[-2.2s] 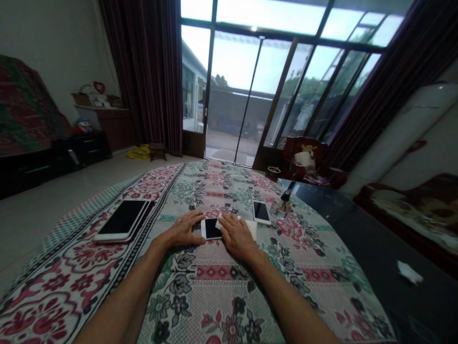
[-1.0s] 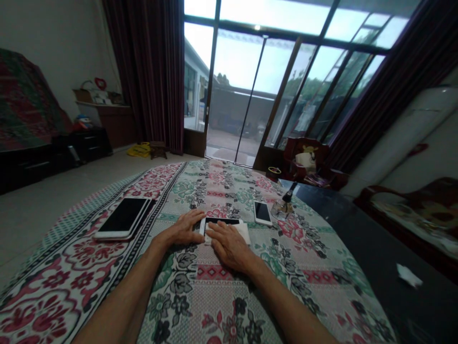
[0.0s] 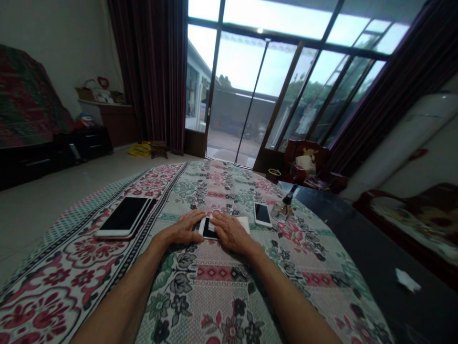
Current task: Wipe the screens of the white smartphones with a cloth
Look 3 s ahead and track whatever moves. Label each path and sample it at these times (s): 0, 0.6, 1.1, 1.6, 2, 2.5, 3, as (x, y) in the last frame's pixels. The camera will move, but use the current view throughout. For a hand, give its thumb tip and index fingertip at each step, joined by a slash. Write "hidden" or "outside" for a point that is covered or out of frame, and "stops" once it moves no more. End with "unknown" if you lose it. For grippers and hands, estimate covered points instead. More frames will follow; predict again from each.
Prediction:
white wiping cloth: (236, 225) (252, 236) (258, 237) (260, 233) (266, 244) (263, 236) (261, 246)
right hand: (216, 228)/(209, 221) (234, 243)/(225, 232) (239, 242)/(231, 230) (243, 232)/(236, 223) (245, 247)/(237, 235) (243, 233)/(237, 224) (237, 249)/(231, 240)

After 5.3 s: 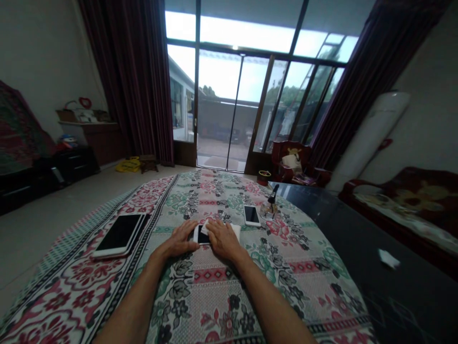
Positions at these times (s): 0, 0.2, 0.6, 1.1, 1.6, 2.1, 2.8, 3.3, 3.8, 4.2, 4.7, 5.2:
white smartphone: (205, 236) (204, 237) (200, 236) (201, 238) (201, 237) (213, 230) (214, 231) stops
white wiping cloth: (228, 230) (228, 231) (222, 233) (224, 232) (224, 232) (223, 238) (223, 243) (243, 241) (237, 241) (250, 240) (235, 243) (251, 239)
right hand: (210, 233)/(205, 228) (212, 237)/(204, 231) (205, 241)/(197, 235) (206, 237)/(198, 229) (203, 240)/(194, 234) (205, 251)/(194, 244) (204, 258)/(192, 246) (225, 246)/(216, 235) (219, 249)/(209, 239) (232, 239)/(225, 230) (213, 250)/(207, 243) (230, 235)/(227, 229)

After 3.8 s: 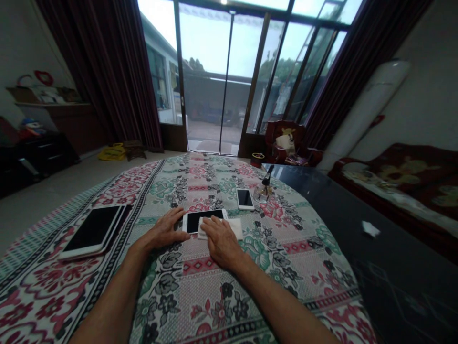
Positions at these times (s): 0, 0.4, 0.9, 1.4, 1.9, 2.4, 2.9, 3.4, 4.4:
white wiping cloth: (229, 227) (243, 225) (227, 230) (243, 224) (227, 224) (235, 224) (228, 216) (229, 226) (220, 222)
right hand: (210, 237)/(199, 227) (224, 225)/(217, 216) (203, 239)/(196, 232) (222, 221)/(218, 215) (202, 231)/(198, 224) (210, 231)/(206, 225) (207, 219)/(201, 216) (209, 241)/(200, 231) (200, 237)/(191, 229)

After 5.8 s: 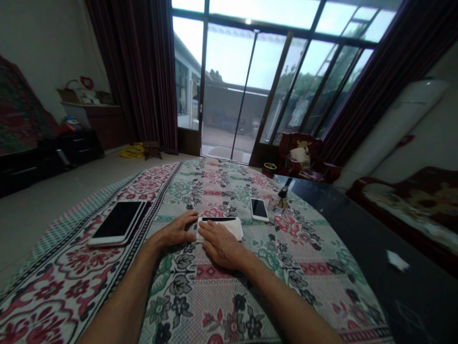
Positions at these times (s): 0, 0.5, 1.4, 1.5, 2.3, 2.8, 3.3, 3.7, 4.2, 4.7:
white smartphone: (218, 221) (201, 226) (205, 235) (205, 235) (210, 230) (218, 224) (211, 229) (218, 223) (215, 228) (213, 228)
white wiping cloth: (228, 228) (228, 223) (230, 226) (230, 225) (238, 224) (237, 231) (241, 229) (232, 230) (243, 234) (244, 227)
right hand: (205, 245)/(197, 235) (203, 229)/(196, 222) (207, 232)/(201, 222) (208, 236)/(202, 224) (215, 232)/(209, 220) (215, 249)/(208, 234) (218, 243)/(213, 226) (208, 246)/(202, 232) (219, 249)/(213, 231) (223, 233)/(217, 222)

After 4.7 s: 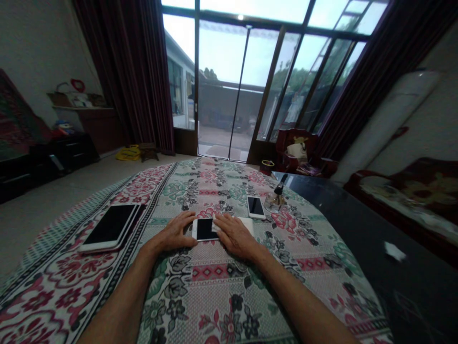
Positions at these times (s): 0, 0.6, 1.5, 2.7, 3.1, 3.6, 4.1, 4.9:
white smartphone: (210, 228) (213, 229) (214, 229) (213, 229) (214, 228) (213, 228) (216, 228) (220, 228)
white wiping cloth: (240, 226) (245, 237) (251, 238) (251, 226) (258, 238) (253, 228) (262, 240) (264, 245)
left hand: (193, 241)/(199, 218) (192, 242)/(199, 218) (192, 242)/(198, 217) (193, 241)/(199, 218) (192, 242)/(198, 217) (191, 241)/(198, 218) (214, 242)/(220, 218) (219, 240)/(224, 225)
right hand: (219, 233)/(213, 222) (224, 254)/(215, 236) (231, 253)/(222, 235) (230, 232)/(225, 218) (237, 252)/(230, 233) (233, 232)/(228, 218) (239, 253)/(232, 232) (241, 261)/(234, 237)

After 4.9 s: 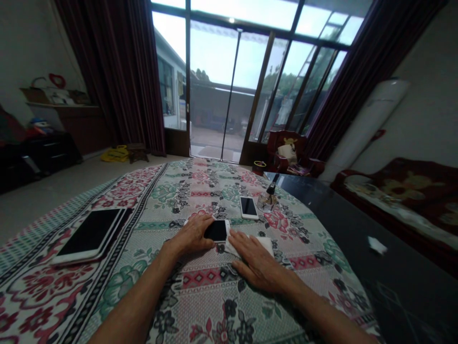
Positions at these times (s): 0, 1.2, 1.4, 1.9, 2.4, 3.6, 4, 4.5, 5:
white smartphone: (213, 230) (207, 216) (209, 219) (207, 229) (204, 229) (205, 238) (204, 236) (209, 235) (209, 235)
white wiping cloth: (258, 246) (223, 200) (223, 199) (220, 199) (219, 202) (219, 202) (215, 204) (227, 210) (226, 214)
left hand: (212, 243)/(217, 227) (210, 225)/(212, 204) (210, 225)/(212, 205) (210, 225)/(214, 208) (208, 224)/(211, 206) (218, 221)/(217, 211) (214, 219)/(217, 210) (218, 223)/(219, 210) (219, 227)/(221, 210)
right hand: (235, 264)/(227, 239) (227, 204)/(219, 190) (228, 200)/(221, 187) (225, 208)/(217, 191) (223, 210)/(216, 191) (227, 211)/(216, 195) (223, 211)/(215, 194) (230, 200)/(224, 192) (228, 203)/(221, 193)

